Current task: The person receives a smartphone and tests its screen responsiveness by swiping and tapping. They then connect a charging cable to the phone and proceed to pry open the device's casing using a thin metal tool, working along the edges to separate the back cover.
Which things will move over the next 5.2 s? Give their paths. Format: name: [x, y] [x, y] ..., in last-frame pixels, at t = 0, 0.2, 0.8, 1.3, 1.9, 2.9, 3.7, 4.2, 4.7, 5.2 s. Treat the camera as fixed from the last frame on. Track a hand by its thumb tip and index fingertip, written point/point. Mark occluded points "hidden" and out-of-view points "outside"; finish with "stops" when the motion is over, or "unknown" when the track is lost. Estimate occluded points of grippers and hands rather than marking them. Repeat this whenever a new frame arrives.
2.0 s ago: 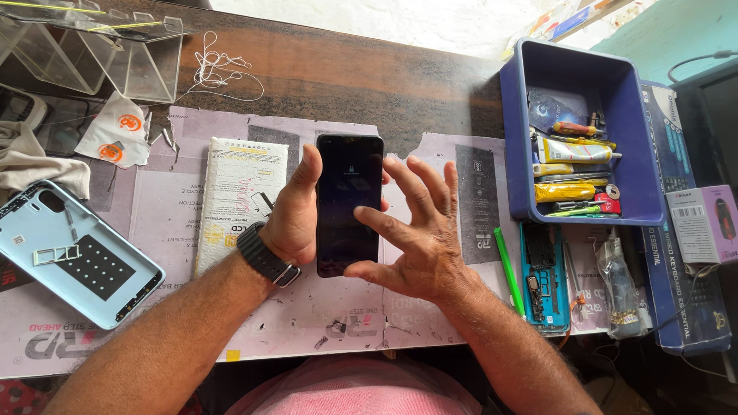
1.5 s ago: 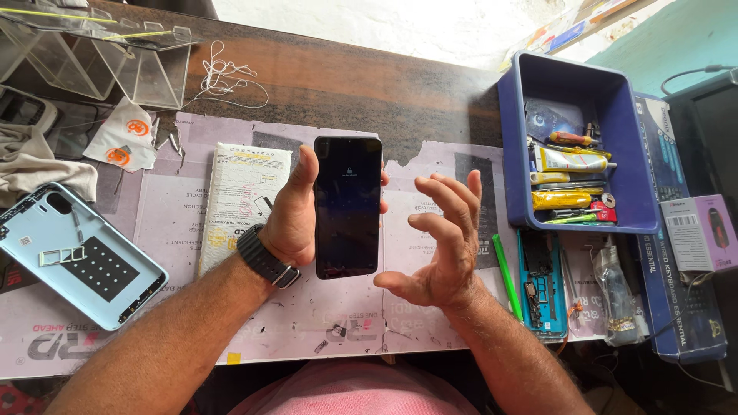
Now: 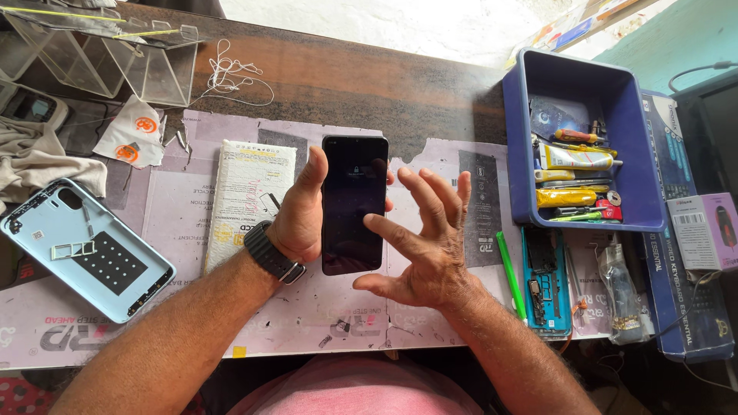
black smartphone: [353, 205] [353, 205] [354, 204] [355, 204] [355, 206] [355, 208] [355, 206] [354, 205] [354, 205] [365, 249]
left hand: [307, 152]/[376, 163] [308, 154]/[375, 165] [308, 150]/[380, 161] [310, 154]/[379, 166] [310, 157]/[379, 169] [316, 160]/[382, 163] [310, 153]/[379, 161] [309, 152]/[382, 158] [307, 154]/[381, 159] [327, 191]/[396, 193]
right hand: [351, 285]/[368, 220] [346, 293]/[356, 223] [361, 278]/[388, 219] [349, 289]/[362, 226] [344, 289]/[355, 221] [343, 279]/[355, 209] [372, 274]/[409, 212] [376, 275]/[414, 214] [383, 273]/[424, 216] [452, 284]/[457, 234]

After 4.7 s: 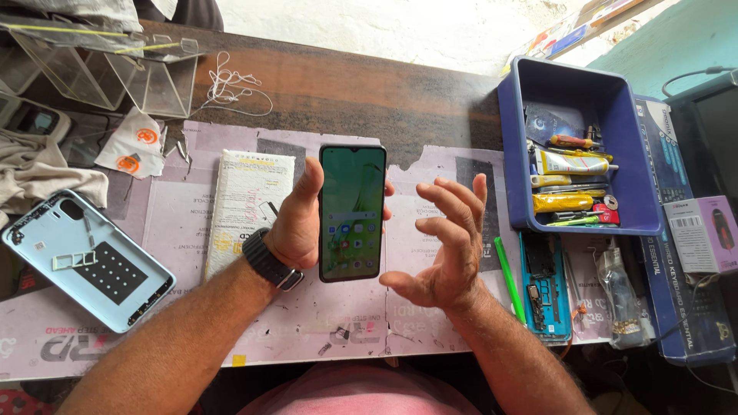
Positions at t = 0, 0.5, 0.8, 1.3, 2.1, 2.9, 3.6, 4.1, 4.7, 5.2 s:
black smartphone: [351, 213] [362, 258] [389, 297] [420, 280] [390, 276] [427, 272] [386, 252] [376, 241] [399, 245] [389, 244]
left hand: [303, 163]/[378, 167] [322, 201]/[393, 201] [372, 260]/[414, 230] [419, 248]/[422, 234] [358, 210]/[405, 219] [348, 262]/[340, 232] [385, 227]/[415, 239] [379, 199]/[398, 200] [391, 211]/[404, 204] [380, 219]/[407, 215]
right hand: [381, 282]/[421, 224] [450, 293]/[455, 242] [406, 350]/[405, 281] [431, 330]/[427, 296] [391, 299]/[401, 243] [457, 255]/[379, 279] [408, 259]/[369, 291] [481, 348]/[439, 330] [392, 315]/[431, 235] [447, 368]/[459, 365]

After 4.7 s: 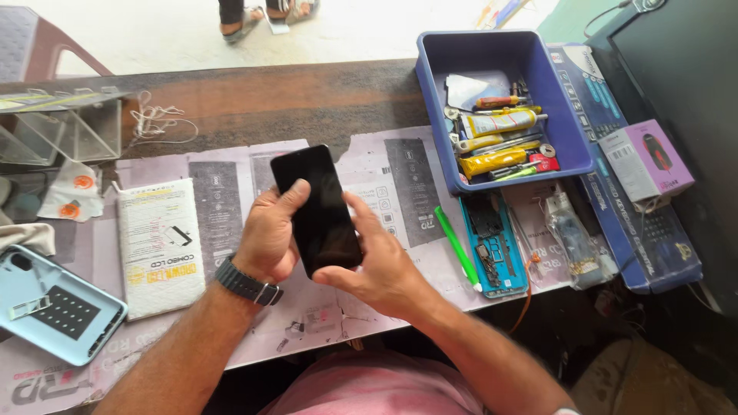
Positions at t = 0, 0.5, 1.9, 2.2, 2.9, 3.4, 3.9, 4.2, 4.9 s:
black smartphone: [318, 212] [316, 216] [318, 252] [315, 251] [316, 229] [311, 234] [310, 234] [313, 234] [309, 226]
thin pen-like tool with orange ribbon: [522, 234] [522, 234] [522, 234] [564, 250] [506, 272] [403, 206] [382, 171] [390, 165] [381, 157]
left hand: [303, 181]/[318, 173] [299, 192]/[330, 185] [304, 230]/[327, 210] [303, 221]/[338, 218] [309, 208]/[318, 176] [336, 241]/[300, 155] [342, 235]/[299, 161] [341, 235]/[304, 167] [340, 219]/[300, 161]
right hand: [320, 279]/[349, 196] [396, 324]/[408, 319] [539, 263]/[543, 264] [565, 277]/[566, 263] [454, 288]/[459, 277] [356, 225]/[359, 208] [336, 189]/[343, 173] [348, 184]/[356, 167] [345, 176]/[359, 161]

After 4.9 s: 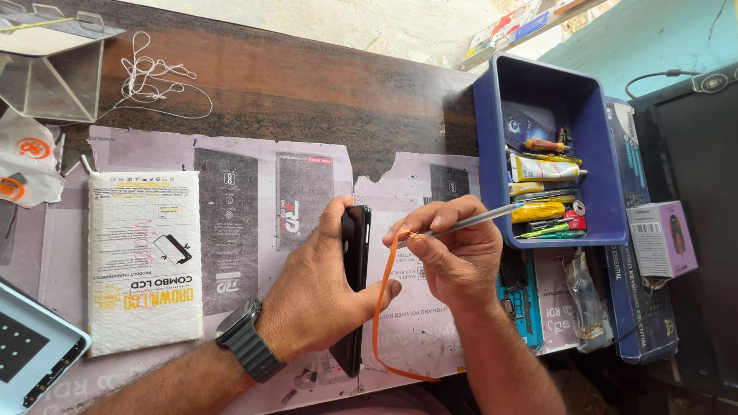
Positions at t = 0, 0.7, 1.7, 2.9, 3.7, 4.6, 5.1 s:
black smartphone: [353, 286] [356, 287] [350, 299] [349, 298] [339, 279] [324, 292] [332, 281]
thin pen-like tool with orange ribbon: [464, 224] [462, 241] [412, 266] [410, 250] [423, 270] stops
left hand: [396, 288]/[347, 195] [396, 293]/[348, 196] [392, 301]/[341, 206] [387, 302]/[339, 218] [340, 275]/[344, 184] [262, 244]/[354, 212] [261, 246]/[379, 229]
right hand: [417, 240]/[439, 226] [399, 245]/[424, 235] [374, 270]/[388, 260] [370, 263]/[374, 258] [423, 304]/[447, 267] [350, 405]/[332, 292] [342, 368]/[334, 286]

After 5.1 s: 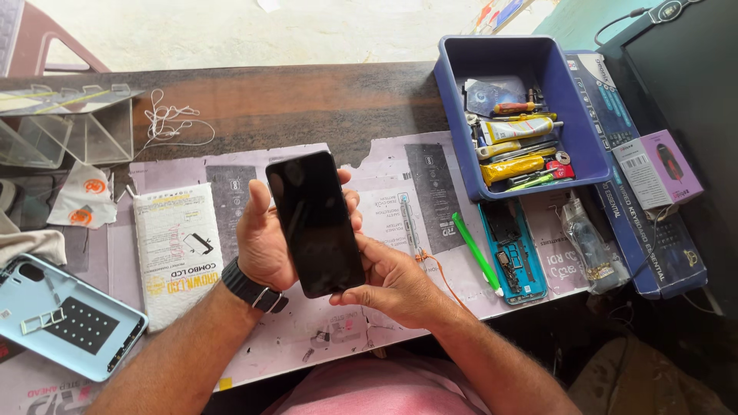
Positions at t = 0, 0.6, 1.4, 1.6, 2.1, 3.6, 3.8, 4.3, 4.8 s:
left hand: [245, 184]/[345, 176] [240, 171]/[333, 167] [264, 184]/[338, 178] [265, 186]/[338, 177] [275, 185]/[340, 180] stops
right hand: [343, 300]/[330, 240] [350, 292]/[359, 238] [346, 321]/[356, 283] [343, 327]/[347, 289] [334, 298]/[355, 230] [326, 301]/[332, 222] [322, 304]/[325, 226] [349, 299]/[366, 234] [364, 290]/[392, 230]

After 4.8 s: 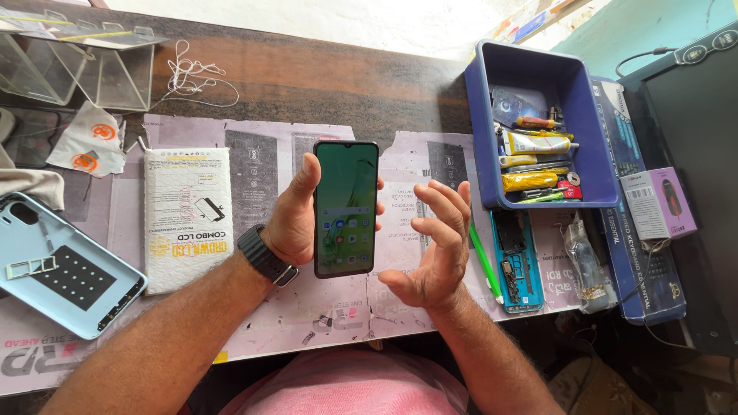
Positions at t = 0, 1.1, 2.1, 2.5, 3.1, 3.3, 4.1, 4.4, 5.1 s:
black smartphone: [345, 209] [337, 203] [380, 201] [379, 202] [380, 203] [379, 202] [396, 198] stops
small SIM card tray: hidden hidden [345, 158] [344, 170] [341, 171] [346, 171] [347, 186] [278, 198] [196, 217]
left hand: [303, 157]/[368, 162] [297, 161]/[358, 170] [338, 160]/[347, 154] [343, 168]/[346, 155] [335, 169]/[333, 155] [339, 167]/[335, 157] [343, 175]/[341, 174] [277, 181]/[276, 176] [174, 304]/[152, 252]
right hand: [381, 279]/[416, 222] [321, 279]/[380, 187] [370, 263]/[417, 181] [370, 259]/[416, 185] [371, 256]/[414, 187] [370, 257]/[415, 187] [383, 253]/[430, 186] stops

